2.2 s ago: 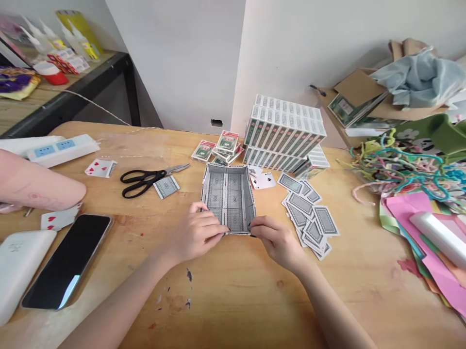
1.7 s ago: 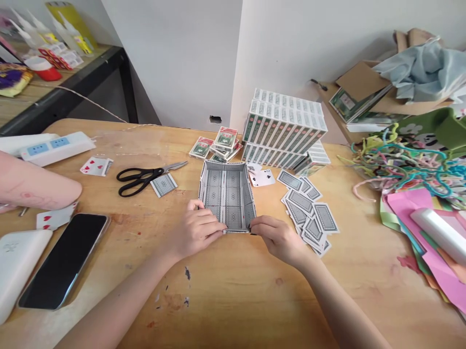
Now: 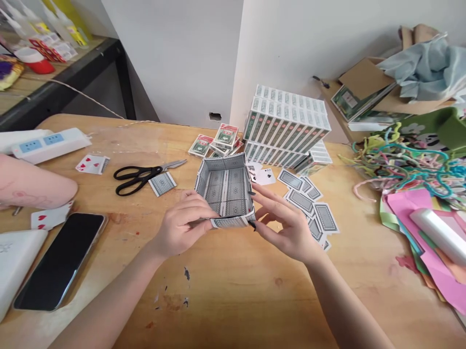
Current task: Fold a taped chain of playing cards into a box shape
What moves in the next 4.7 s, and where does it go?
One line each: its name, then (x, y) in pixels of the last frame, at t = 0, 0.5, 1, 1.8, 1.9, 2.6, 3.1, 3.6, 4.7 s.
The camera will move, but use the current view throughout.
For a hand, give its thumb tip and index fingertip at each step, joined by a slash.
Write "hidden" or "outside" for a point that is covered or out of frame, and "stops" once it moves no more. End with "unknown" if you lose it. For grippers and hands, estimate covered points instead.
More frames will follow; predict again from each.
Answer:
box made of taped playing cards: (225, 191) (226, 190) (226, 188) (227, 190) (227, 190) (228, 189) (226, 187) (231, 198) (234, 207)
left hand: (216, 219)/(219, 223) (217, 217)/(221, 219) (223, 218)/(226, 219) (222, 218)/(227, 220) (222, 218)/(227, 220) (234, 224)/(233, 226) (231, 223)/(231, 226) (245, 248)/(254, 249) (232, 209)/(243, 200)
right hand: (258, 223)/(251, 198) (259, 220)/(249, 207) (255, 226)/(256, 208) (258, 223)/(254, 225) (257, 225)/(253, 225) (244, 229)/(256, 212) (248, 223)/(255, 206) (234, 243)/(261, 194) (277, 228)/(283, 199)

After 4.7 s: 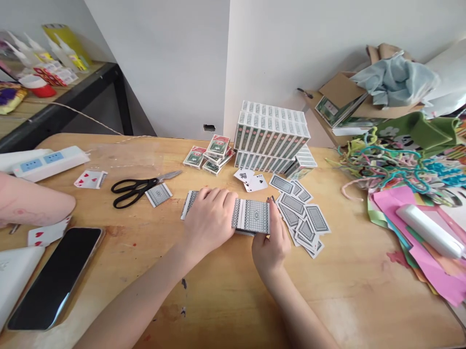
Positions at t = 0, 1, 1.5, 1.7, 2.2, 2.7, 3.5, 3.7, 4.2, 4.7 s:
box made of taped playing cards: (227, 213) (221, 213) (217, 211) (220, 213) (234, 260) (233, 267) (234, 273) (233, 248) (228, 237) (225, 238)
left hand: (225, 215)/(236, 206) (250, 212)/(259, 193) (251, 209)/(258, 195) (250, 210)/(258, 182) (216, 211)/(225, 215) (215, 214)/(223, 222) (230, 221)/(238, 211) (217, 229)/(225, 201) (213, 207)/(214, 206) (200, 197)/(205, 200)

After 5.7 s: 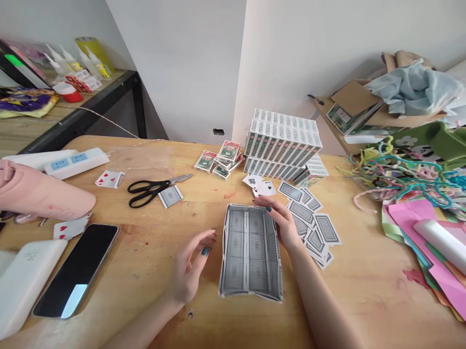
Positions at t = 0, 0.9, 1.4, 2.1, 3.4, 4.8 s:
box made of taped playing cards: (250, 252) (241, 270) (236, 265) (233, 252) (239, 246) (230, 225)
left hand: (206, 247)/(215, 231) (205, 197)/(222, 199) (224, 222)/(234, 205) (208, 211)/(214, 207) (212, 222)/(211, 193) (209, 206)/(213, 187)
right hand: (268, 209)/(262, 199) (261, 206)/(246, 211) (262, 208)/(242, 213) (249, 221)/(246, 200) (264, 213)/(256, 211) (268, 217)/(258, 211)

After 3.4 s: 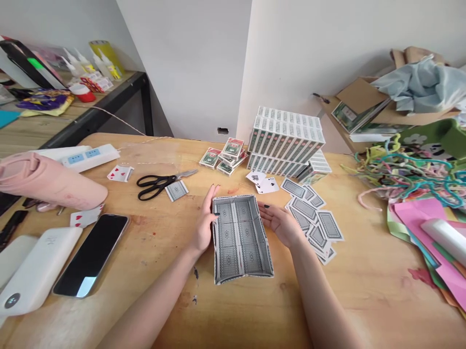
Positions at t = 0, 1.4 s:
box made of taped playing cards: (241, 238) (233, 218)
left hand: (215, 215)/(214, 187) (212, 198)/(217, 182)

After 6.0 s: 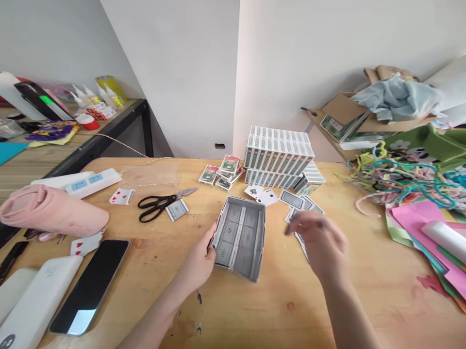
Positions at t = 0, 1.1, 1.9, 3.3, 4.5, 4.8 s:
box made of taped playing cards: (239, 238) (229, 252) (236, 227) (232, 233) (235, 246) (238, 245)
left hand: (213, 247)/(217, 221) (203, 238)/(212, 220) (206, 238)/(207, 205) (227, 261)/(235, 247) (190, 206)/(198, 210) (204, 218)/(208, 213)

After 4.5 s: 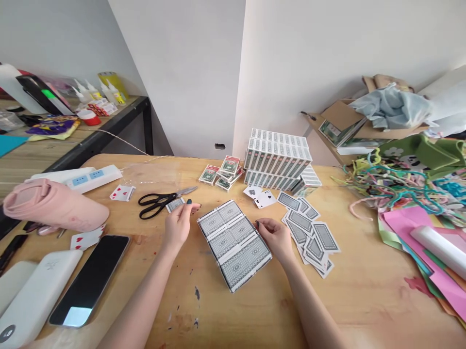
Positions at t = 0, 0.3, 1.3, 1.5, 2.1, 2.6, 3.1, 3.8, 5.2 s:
box made of taped playing cards: (234, 244) (236, 244) (230, 247) (230, 246) (233, 245) (233, 244) (233, 243) (231, 241) (233, 257)
left hand: (191, 205)/(199, 209) (205, 217)/(209, 212) (221, 207)/(222, 208) (218, 214)/(217, 204) (253, 285)/(247, 256) (253, 290)/(246, 249) (255, 282)/(246, 250) (231, 265)/(220, 232) (198, 209)/(209, 209)
right hand: (257, 223)/(256, 225) (251, 218)/(251, 222) (237, 204)/(237, 210) (237, 204)/(238, 210) (240, 204)/(236, 208) (241, 204)/(237, 205) (238, 203)/(237, 209) (242, 214)/(243, 199) (276, 203)/(288, 196)

